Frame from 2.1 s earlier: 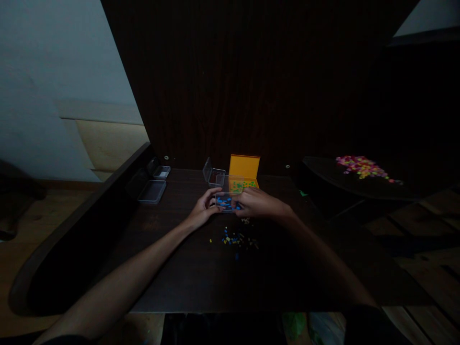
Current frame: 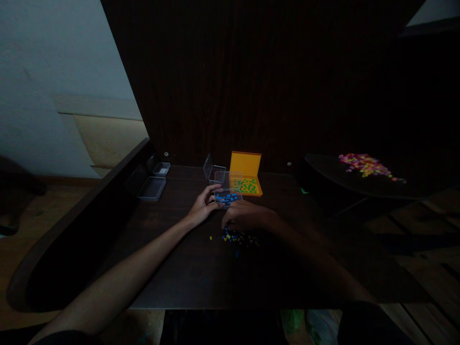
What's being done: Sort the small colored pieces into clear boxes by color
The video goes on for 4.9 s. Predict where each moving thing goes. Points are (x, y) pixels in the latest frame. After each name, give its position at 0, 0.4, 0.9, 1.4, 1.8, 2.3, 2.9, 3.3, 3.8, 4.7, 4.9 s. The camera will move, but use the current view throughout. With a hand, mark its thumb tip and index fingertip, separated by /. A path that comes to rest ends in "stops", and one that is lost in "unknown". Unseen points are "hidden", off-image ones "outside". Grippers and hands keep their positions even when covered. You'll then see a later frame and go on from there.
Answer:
small blue piece: (225, 228) (226, 226) (223, 196) hidden hidden hidden hidden hidden hidden hidden hidden
small blue piece: (225, 233) (225, 233) (225, 233) (225, 233) (225, 233) (225, 233) (223, 233) (222, 232) (224, 205) (223, 196) hidden
right hand: (231, 227)/(224, 232) (230, 227)/(229, 230) (226, 197)/(224, 196) (228, 197)/(223, 196) (229, 199)/(224, 200) (231, 230)/(227, 233) (226, 234)/(223, 234) (226, 234)/(222, 232) (229, 213)/(228, 214) (225, 198)/(222, 198) (223, 204)/(218, 204)

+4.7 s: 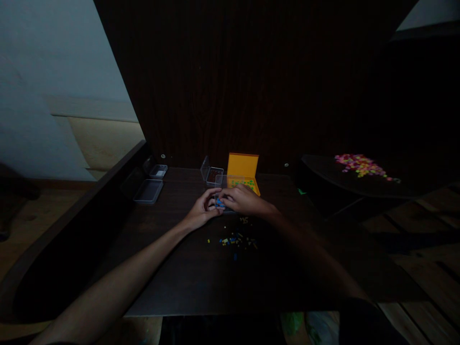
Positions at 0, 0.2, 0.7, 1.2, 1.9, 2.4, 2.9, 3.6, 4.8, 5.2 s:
small blue piece: hidden hidden hidden hidden hidden hidden (220, 241) (226, 221) (221, 202) hidden
right hand: (222, 200)/(219, 200) (221, 206)/(215, 206) (221, 207)/(214, 206) (222, 205)/(214, 207) (223, 208)/(216, 208) (229, 231)/(225, 233) (223, 242)/(222, 242) (230, 222)/(229, 222) (223, 208)/(221, 205) (226, 207)/(222, 208)

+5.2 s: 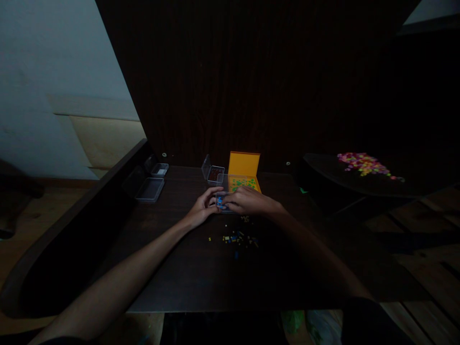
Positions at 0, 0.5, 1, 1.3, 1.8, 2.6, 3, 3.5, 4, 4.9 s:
right hand: (227, 205)/(224, 207) (230, 208)/(220, 210) (243, 223)/(242, 223) (240, 226)/(242, 227) (240, 228)/(239, 227) (225, 197)/(223, 192) (225, 196)/(223, 193) (228, 199)/(221, 199) (244, 210)/(242, 213) (238, 209)/(235, 208)

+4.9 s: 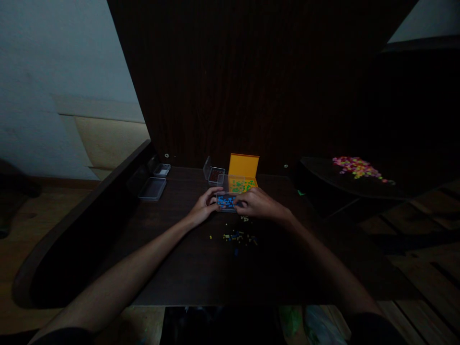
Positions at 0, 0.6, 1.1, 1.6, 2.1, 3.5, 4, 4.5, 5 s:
right hand: (238, 209)/(235, 208) (225, 203)/(221, 196) (230, 201)/(225, 201) (230, 200)/(224, 200) (230, 199)/(225, 200) (260, 239)/(253, 239) (264, 242)/(254, 242) (269, 240)/(260, 233) (265, 246)/(256, 243)

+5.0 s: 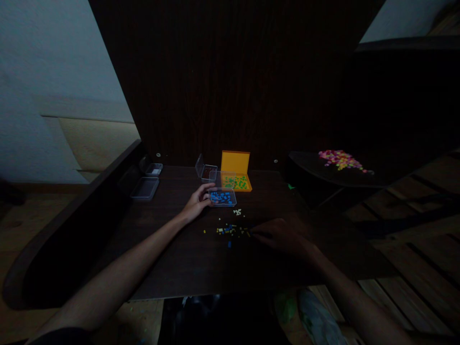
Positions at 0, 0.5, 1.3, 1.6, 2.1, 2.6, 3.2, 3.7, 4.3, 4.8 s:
small blue piece: (252, 233) (254, 219) (220, 193) hidden hidden hidden hidden hidden hidden hidden
right hand: (257, 237)/(249, 235) (258, 222)/(253, 220) (220, 196)/(216, 191) (220, 196)/(217, 192) (225, 199)/(218, 195) (250, 204)/(247, 205) (256, 223)/(252, 224) (246, 200)/(243, 200) (234, 194)/(234, 196) (237, 196)/(234, 197)

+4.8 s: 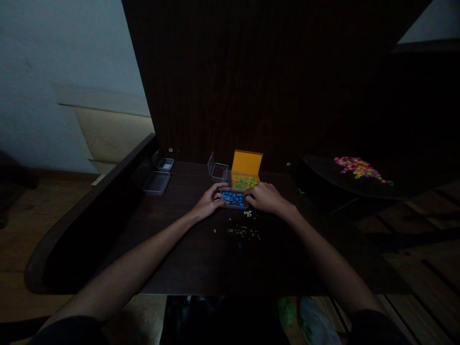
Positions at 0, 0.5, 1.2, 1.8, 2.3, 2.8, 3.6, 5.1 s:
small blue piece: (239, 246) (239, 245) (237, 235) (236, 200) hidden hidden hidden hidden
small blue piece: hidden hidden hidden hidden hidden hidden (239, 225) (244, 193)
right hand: (249, 197)/(245, 198) (248, 245)/(238, 245) (243, 235)/(238, 234) (241, 203)/(236, 204) (246, 204)/(236, 205) (248, 226)/(243, 228) (244, 228)/(242, 227) (247, 198)/(245, 198)

